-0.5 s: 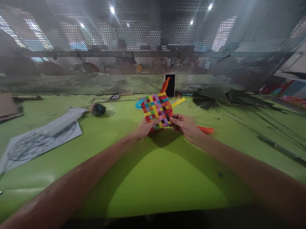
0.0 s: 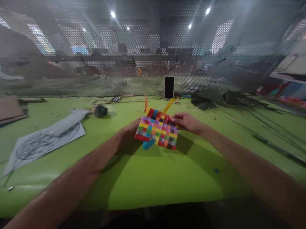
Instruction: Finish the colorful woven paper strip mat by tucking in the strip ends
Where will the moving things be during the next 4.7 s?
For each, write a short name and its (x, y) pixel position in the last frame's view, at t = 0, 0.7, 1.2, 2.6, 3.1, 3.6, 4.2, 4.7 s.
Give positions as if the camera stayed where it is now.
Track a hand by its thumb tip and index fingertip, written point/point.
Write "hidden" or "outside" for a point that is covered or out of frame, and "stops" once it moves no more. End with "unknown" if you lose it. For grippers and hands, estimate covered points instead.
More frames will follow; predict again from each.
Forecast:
colorful woven paper mat: (157, 130) (163, 132) (158, 148) (159, 147) (159, 147) (159, 148) (158, 150) (162, 143)
left hand: (154, 119)/(158, 123) (146, 129)/(158, 112) (157, 137)/(160, 136) (159, 138)/(161, 137) (159, 137)/(162, 136) (159, 139)/(163, 137) (159, 139)/(162, 137) (155, 125)/(154, 133)
right hand: (169, 120)/(171, 123) (171, 118)/(171, 111) (162, 128)/(160, 125) (166, 127)/(163, 130) (168, 122)/(168, 119) (162, 131)/(168, 132) (162, 133)/(170, 133) (165, 128)/(170, 128)

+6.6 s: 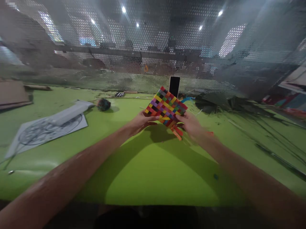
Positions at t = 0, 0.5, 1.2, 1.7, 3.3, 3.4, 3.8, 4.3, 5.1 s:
colorful woven paper mat: (165, 107) (162, 118) (162, 110) (163, 115) (160, 120) (160, 121) (160, 120) (159, 121) (161, 123)
left hand: (159, 118)/(158, 113) (162, 122)/(162, 118) (164, 119)/(163, 115) (156, 117)/(158, 112) (160, 125)/(162, 120) (157, 125)/(158, 120) (154, 123)/(156, 119) (155, 124)/(157, 120) (157, 126)/(157, 122)
right hand: (174, 115)/(173, 114) (183, 108)/(182, 105) (171, 119)/(172, 122) (172, 117)/(174, 122) (170, 122)/(168, 119) (168, 122)/(170, 120) (177, 113)/(180, 115) (170, 119)/(177, 122) (170, 120)/(175, 124)

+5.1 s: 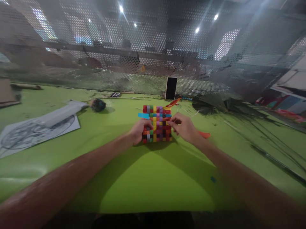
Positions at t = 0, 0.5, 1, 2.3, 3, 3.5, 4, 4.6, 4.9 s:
colorful woven paper mat: (157, 124) (157, 125) (157, 125) (156, 124) (157, 126) (159, 130) (157, 137) (161, 125) (161, 122)
left hand: (153, 128)/(154, 124) (153, 127)/(154, 123) (156, 126)/(159, 122) (160, 124)/(159, 119) (162, 124)/(161, 115) (155, 119)/(153, 126) (163, 119)/(161, 128) (164, 121)/(164, 124) (163, 119)/(163, 121)
right hand: (167, 121)/(172, 125) (167, 121)/(170, 125) (166, 122)/(171, 126) (167, 124)/(170, 123) (167, 125)/(165, 125) (163, 129)/(159, 130) (160, 129)/(156, 130) (165, 123)/(164, 125) (172, 119)/(169, 115)

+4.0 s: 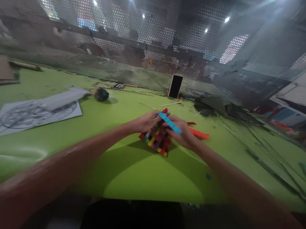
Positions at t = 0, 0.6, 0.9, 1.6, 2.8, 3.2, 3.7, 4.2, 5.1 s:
colorful woven paper mat: (158, 133) (164, 121) (164, 119) (165, 116) (165, 121) (165, 122) (166, 123) (165, 122) (164, 120)
left hand: (166, 116)/(163, 124) (168, 118)/(167, 121) (167, 116)/(166, 118) (165, 114)/(165, 113) unknown
right hand: (163, 125)/(158, 125) (168, 120)/(167, 121) (175, 116)/(173, 112) (173, 116)/(171, 118) (170, 120)/(173, 121) (170, 122)/(173, 123) (169, 123)/(172, 125) (168, 123)/(169, 123) (172, 117)/(176, 116)

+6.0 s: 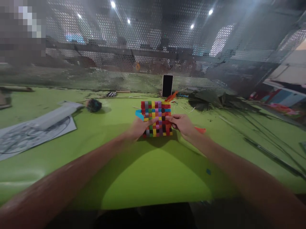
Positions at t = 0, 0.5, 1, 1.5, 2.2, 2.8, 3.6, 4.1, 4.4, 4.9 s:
colorful woven paper mat: (156, 119) (158, 121) (163, 121) (163, 122) (161, 123) (161, 122) (169, 123) (153, 110) (157, 110) (151, 107)
left hand: (161, 118)/(159, 116) (160, 121)/(158, 119) (150, 113)/(152, 113) (152, 111)/(153, 115) (153, 112)/(151, 116) (152, 113)/(150, 117) (159, 124)/(158, 121) (160, 122)/(156, 117) (161, 124)/(158, 116) (157, 120)/(153, 112)
right hand: (164, 117)/(166, 120) (162, 119)/(162, 118) (164, 117)/(164, 115) (164, 119)/(163, 116) (162, 121)/(163, 121) (168, 112)/(166, 114) (174, 107)/(174, 107) (160, 123)/(160, 121) (160, 124)/(160, 121) (164, 119)/(166, 117)

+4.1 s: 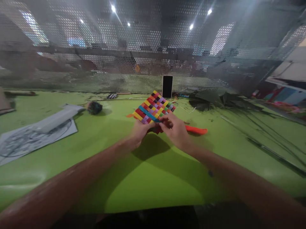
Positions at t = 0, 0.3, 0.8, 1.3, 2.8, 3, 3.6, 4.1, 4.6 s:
colorful woven paper mat: (153, 111) (157, 112) (151, 108) (151, 105) (152, 108) (151, 111) (153, 108) stops
left hand: (160, 123)/(157, 118) (162, 125)/(158, 117) (157, 121)/(153, 113) (156, 119)/(154, 115) (158, 119)/(154, 114) (154, 114)/(152, 110) (156, 117)/(155, 115) (159, 119)/(156, 116) (157, 118)/(154, 116)
right hand: (160, 124)/(160, 122) (161, 125)/(160, 122) (165, 121)/(166, 118) (164, 120)/(168, 122) (164, 121)/(166, 124) (164, 122)/(166, 125) (162, 121)/(165, 126) stops

